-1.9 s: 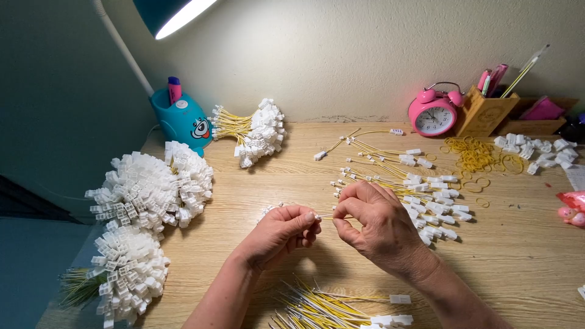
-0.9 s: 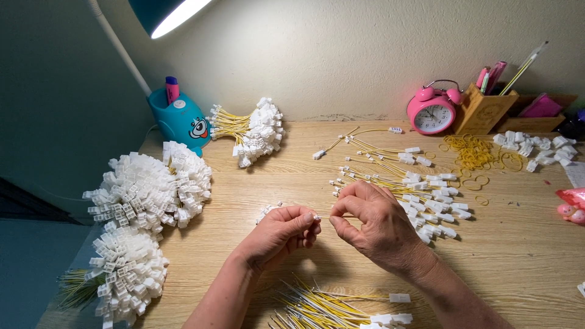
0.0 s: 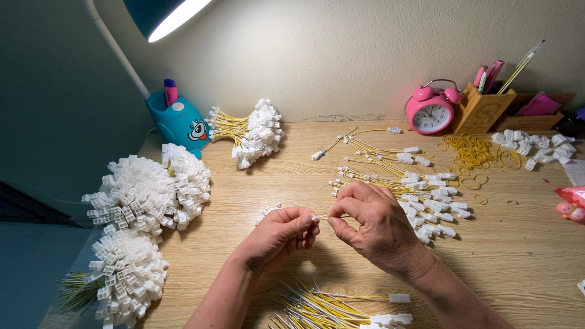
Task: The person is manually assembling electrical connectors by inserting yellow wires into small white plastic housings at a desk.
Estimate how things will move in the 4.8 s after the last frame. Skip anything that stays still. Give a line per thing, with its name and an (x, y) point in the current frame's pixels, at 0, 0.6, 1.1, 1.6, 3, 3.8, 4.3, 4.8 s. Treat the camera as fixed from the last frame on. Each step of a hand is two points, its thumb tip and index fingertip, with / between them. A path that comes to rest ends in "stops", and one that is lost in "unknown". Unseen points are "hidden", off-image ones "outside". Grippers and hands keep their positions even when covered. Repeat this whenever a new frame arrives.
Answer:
yellow and white wire pair with white plug: (347, 217) (346, 219) (343, 220) (369, 226) (380, 236) stops
small white connector housing: (315, 218) (316, 220) (315, 218) (333, 208) hidden hidden hidden hidden
yellow and white wire pair with white plug: hidden hidden hidden hidden (380, 257) (367, 224) (355, 239) (353, 241)
left hand: (312, 218)/(313, 225) (313, 220)/(313, 228) (309, 212)/(312, 217) (285, 195)/(289, 191) (357, 282)/(360, 290) (324, 221)/(328, 233) (346, 233)/(342, 212) (352, 239)/(355, 247)
right hand: (331, 220)/(336, 221) (330, 222)/(333, 223) (326, 222)/(331, 222) (387, 234)/(381, 228) (412, 266)/(403, 253) (420, 237)/(416, 241) (391, 247)/(385, 251) (374, 250)/(371, 254)

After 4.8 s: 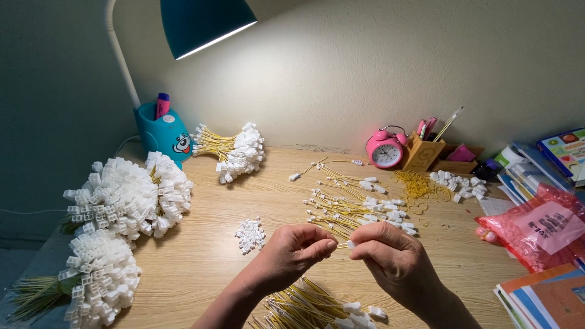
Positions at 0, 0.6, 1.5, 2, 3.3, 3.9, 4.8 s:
yellow and white wire pair with white plug: (336, 245) (335, 239) (305, 230) (307, 224) (309, 235) (307, 237) (316, 234)
left hand: (335, 244)/(336, 253) (301, 234)/(294, 248) (290, 226)/(291, 229) (288, 221)/(288, 223) (265, 216)/(267, 212) (266, 247)/(260, 241) (289, 225)/(292, 221)
right hand: (355, 251)/(353, 254) (382, 249)/(378, 255) (308, 232)/(309, 241) (307, 221)/(305, 227) (306, 232)/(304, 232) (307, 235)/(305, 236) (316, 232)/(313, 237)

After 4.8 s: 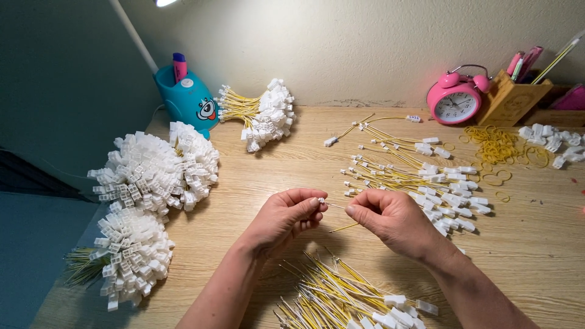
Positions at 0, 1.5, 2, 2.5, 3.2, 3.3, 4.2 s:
small white connector housing: (322, 200) (327, 210) (328, 210) stops
left hand: (319, 202)/(323, 196) (324, 210)/(323, 197) (326, 211)/(323, 196) (327, 213)/(322, 194) stops

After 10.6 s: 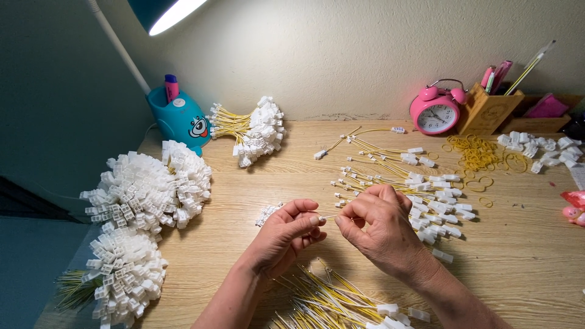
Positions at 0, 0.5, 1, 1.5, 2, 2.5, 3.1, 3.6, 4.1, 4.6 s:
yellow and white wire pair with white plug: (352, 218) (352, 220) (355, 218) (383, 229) (385, 234) (385, 234) hidden hidden hidden hidden
yellow and white wire pair with white plug: (381, 302) (381, 302) (381, 302) (381, 302) (372, 302) (415, 244) (311, 231) (316, 231) (306, 224) (308, 222)
left hand: (317, 219)/(314, 208) (318, 221)/(315, 208) (316, 218)/(316, 205) (334, 238)/(341, 230) (368, 302)/(364, 302) (337, 303)/(338, 291) (331, 229)/(337, 236) (288, 223)/(292, 229) (299, 223)/(302, 225) (296, 224)/(300, 230)
right hand: (337, 222)/(345, 227) (336, 225)/(344, 230) (338, 221)/(341, 223) (399, 248)/(395, 234) (413, 323)/(406, 301) (466, 248)/(462, 231) (345, 239)/(344, 235) (362, 242)/(361, 239) (304, 224)/(307, 234) (309, 222)/(309, 230)

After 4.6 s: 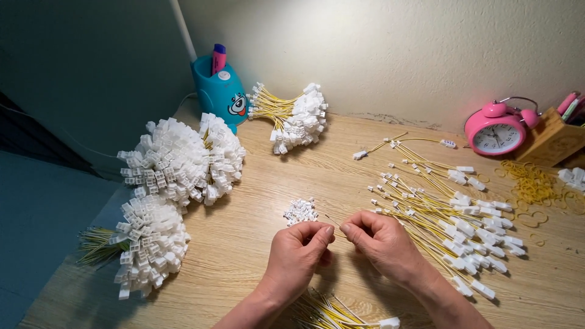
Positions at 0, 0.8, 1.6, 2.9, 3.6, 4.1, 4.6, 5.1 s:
yellow and white wire pair with white plug: (346, 229) (350, 230) (358, 225) (361, 228) (364, 229) (372, 232) (376, 233) (376, 234)
small white connector housing: hidden hidden hidden (331, 217) (337, 220) (340, 223) (340, 224) (342, 229)
left hand: (332, 229)/(335, 235) (292, 191)/(294, 187) (315, 196)/(310, 204) (330, 219)/(332, 212) (334, 222)/(338, 216) (336, 225)/(338, 219) (338, 226)/(336, 217) (339, 229)/(338, 218)
right hand: (343, 228)/(341, 236) (346, 229)/(346, 236) (351, 223)/(350, 225) (356, 224)/(355, 233) (360, 227)/(363, 238) (366, 230)/(370, 241) stops

